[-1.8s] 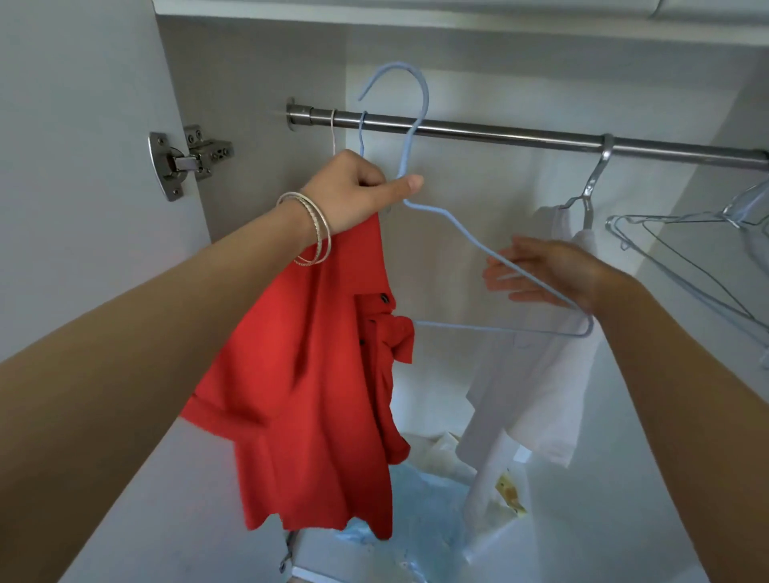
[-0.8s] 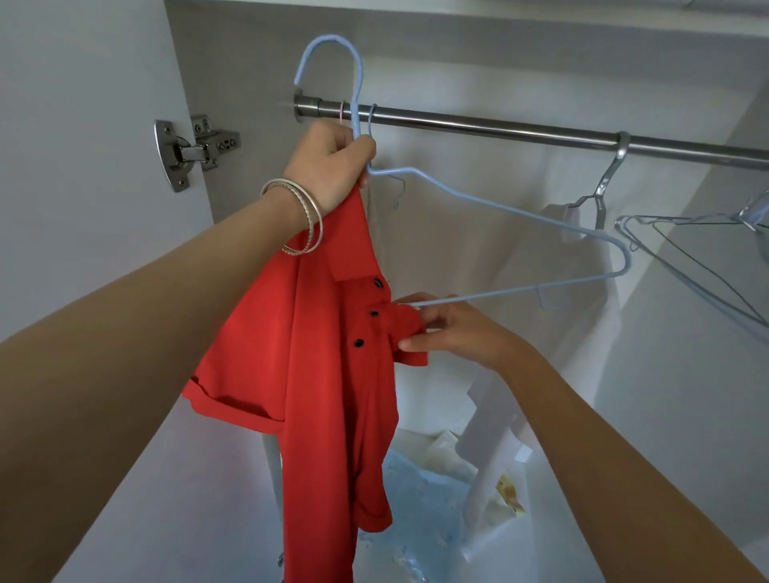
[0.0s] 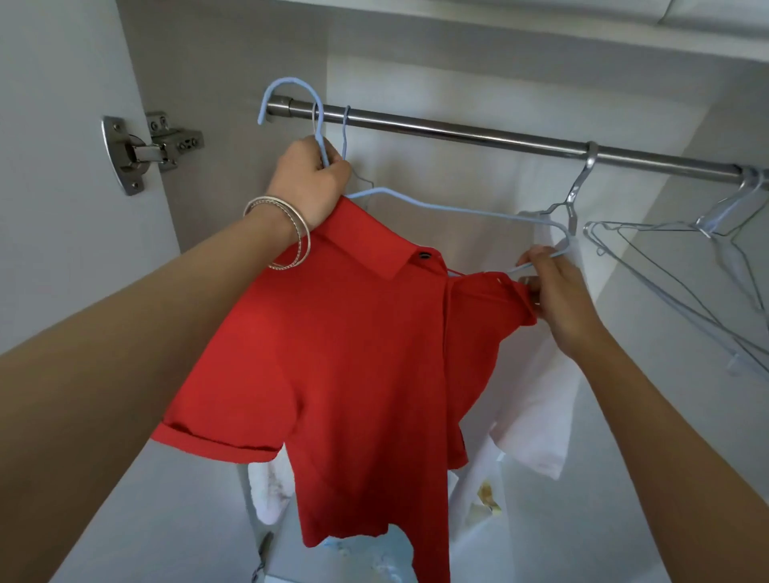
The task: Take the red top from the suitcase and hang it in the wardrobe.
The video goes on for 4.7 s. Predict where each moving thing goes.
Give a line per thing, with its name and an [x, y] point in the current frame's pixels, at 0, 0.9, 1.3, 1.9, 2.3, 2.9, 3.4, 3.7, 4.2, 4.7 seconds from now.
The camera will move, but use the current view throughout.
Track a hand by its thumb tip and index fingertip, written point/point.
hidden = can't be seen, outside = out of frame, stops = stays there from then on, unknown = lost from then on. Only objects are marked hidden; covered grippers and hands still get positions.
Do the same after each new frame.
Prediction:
red polo shirt: [361, 361] [362, 359] [375, 365] [396, 361] [399, 361] [408, 356] [405, 377] [398, 380] [398, 384] [403, 374]
light blue hanger: [342, 194] [347, 200] [361, 212] [379, 203] [384, 206] [381, 194] [381, 229] [378, 229] [373, 241] [378, 223]
left hand: [340, 167]/[337, 177] [318, 160]/[334, 147] [346, 163]/[353, 157] [355, 155]/[371, 143] [358, 157]/[376, 145] [359, 145]/[360, 112] [367, 177]/[374, 154] [365, 180]/[371, 157] [362, 196]/[369, 174] [362, 177]/[370, 156]
right hand: [534, 248]/[517, 268] [543, 251]/[522, 243] [541, 285]/[523, 284] [569, 316]/[548, 274] [590, 309]/[583, 270] [586, 294]/[615, 247] [588, 343]/[575, 316] [566, 348]/[561, 308] [570, 347]/[567, 316] [591, 313]/[576, 305]

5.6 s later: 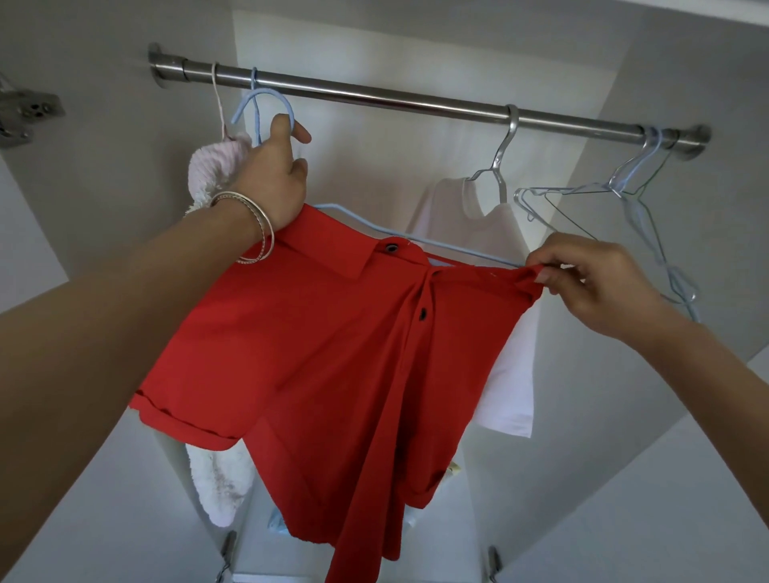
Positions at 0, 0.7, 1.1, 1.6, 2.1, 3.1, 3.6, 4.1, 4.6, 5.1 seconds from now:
red polo shirt: [342, 367] [317, 371] [322, 351] [314, 352] [329, 367] [414, 330] [421, 333] [411, 334] [456, 328] [386, 282]
light blue hanger: [312, 206] [290, 212] [276, 192] [276, 184] [321, 171] [463, 160] [491, 175] [515, 173] [444, 138] [404, 138]
left hand: [294, 160]/[305, 136] [277, 163]/[286, 146] [252, 140]/[257, 127] [247, 131]/[254, 110] [304, 164]/[319, 153] [338, 191]/[327, 190] [363, 193]/[353, 209] [338, 181]/[333, 197] [376, 207]/[388, 200] [415, 222]/[412, 220]
right hand: [533, 268]/[522, 274] [524, 262]/[515, 277] [520, 225]/[504, 246] [514, 252]/[502, 270] [506, 252]/[498, 246] [532, 219]/[542, 233] [528, 253]/[526, 214] [582, 227]/[568, 229] [498, 175]/[491, 187] [429, 208]/[409, 202]

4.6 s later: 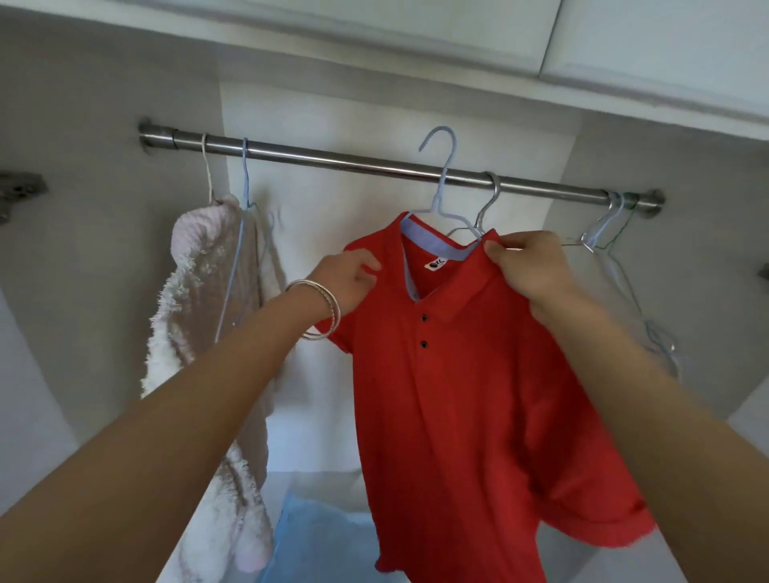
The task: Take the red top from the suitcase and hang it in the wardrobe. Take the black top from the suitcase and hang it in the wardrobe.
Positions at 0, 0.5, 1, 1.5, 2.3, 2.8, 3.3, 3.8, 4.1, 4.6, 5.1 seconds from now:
red polo shirt: [457, 397] [379, 344] [373, 385] [376, 378] stops
light blue hanger: [435, 210] [402, 213] [391, 230] [398, 224] stops
left hand: [369, 273]/[379, 264] [407, 285]/[402, 281] [400, 278]/[392, 276] [550, 325]/[543, 324] unknown
right hand: [487, 242]/[479, 252] [419, 269]/[400, 265] [405, 280]/[401, 273] [542, 311]/[526, 314] unknown

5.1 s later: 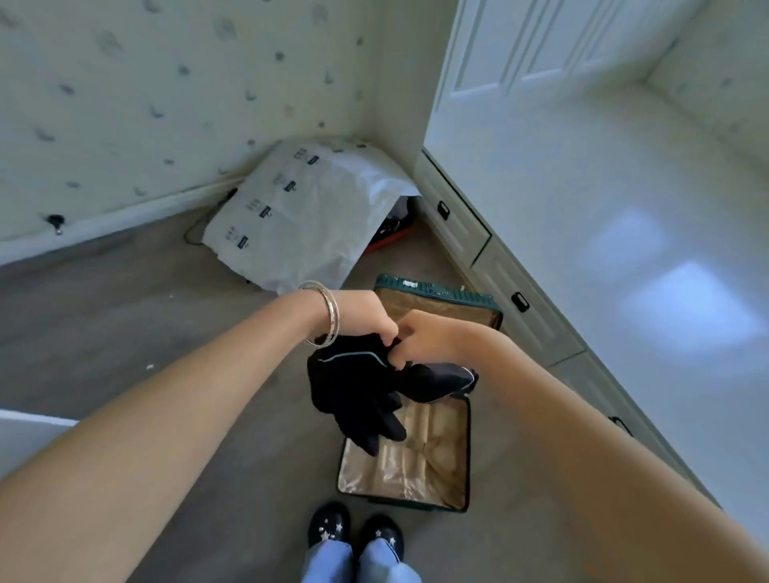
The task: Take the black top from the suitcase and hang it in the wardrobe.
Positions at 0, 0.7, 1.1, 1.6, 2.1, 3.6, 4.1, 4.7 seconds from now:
black polo shirt: [367, 385] outside hidden hidden hidden hidden hidden hidden

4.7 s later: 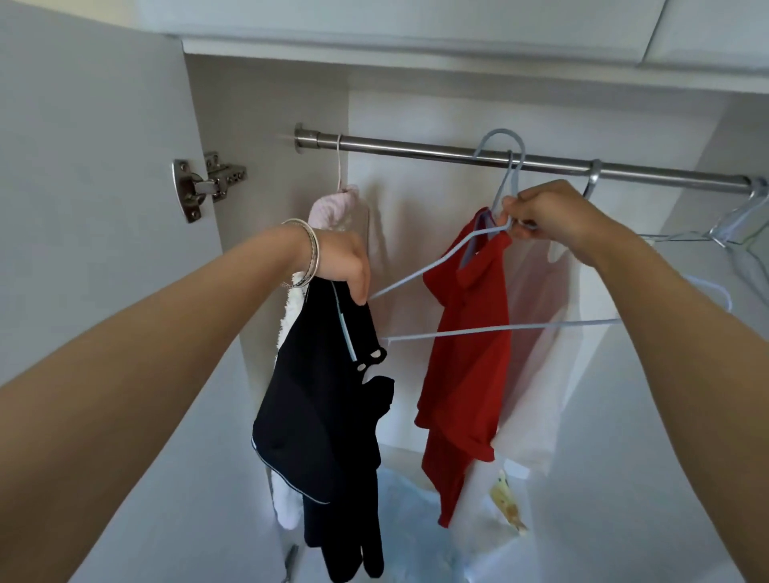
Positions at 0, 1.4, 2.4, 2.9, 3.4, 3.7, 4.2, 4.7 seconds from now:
black polo shirt: [324, 415] [328, 377] [335, 396] [383, 382] [403, 378] [408, 375] [405, 366] [393, 376]
light blue hanger: [507, 225] [421, 213] [372, 213] [386, 221] [399, 215] [411, 222] [408, 214] [462, 243]
left hand: [360, 301]/[365, 301] [426, 192]/[369, 207] [376, 190]/[382, 216] [390, 198]/[396, 214] [396, 190]/[402, 210] [405, 195]/[406, 207] [403, 185]/[401, 197] [461, 214]/[459, 217]
right hand: [499, 204]/[504, 225] [512, 227]/[490, 249] [485, 321]/[485, 312] [528, 303]/[526, 323] [587, 303]/[572, 300] [612, 299]/[602, 293] [609, 302]/[593, 298] [512, 238]/[514, 248]

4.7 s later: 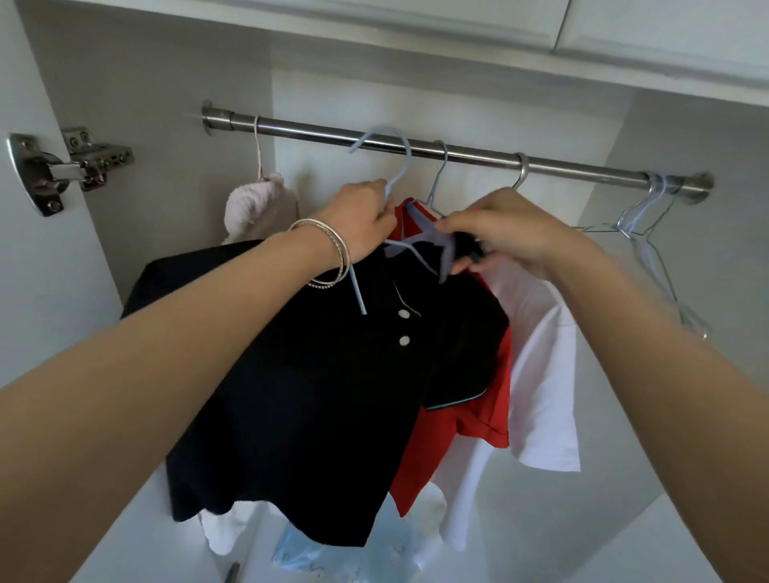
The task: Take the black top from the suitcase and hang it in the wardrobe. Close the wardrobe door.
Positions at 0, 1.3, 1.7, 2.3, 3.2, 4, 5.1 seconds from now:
black polo shirt: [318, 385] [457, 374] [438, 368] [408, 370] [419, 367] [320, 318] [292, 332]
light blue hanger: [387, 238] [466, 210] [472, 209] [452, 185] [414, 196] [323, 175] [305, 209]
left hand: [386, 207]/[385, 209] [359, 296]/[332, 273] [320, 236]/[315, 237] [385, 210]/[352, 225] [333, 225]/[334, 215] [332, 224]/[326, 248] [68, 313]/[86, 322]
right hand: [438, 232]/[441, 242] [565, 225]/[556, 237] [567, 234]/[561, 262] [549, 222]/[542, 220] [485, 223]/[485, 232] [337, 231]/[340, 217] [57, 287]/[25, 272]

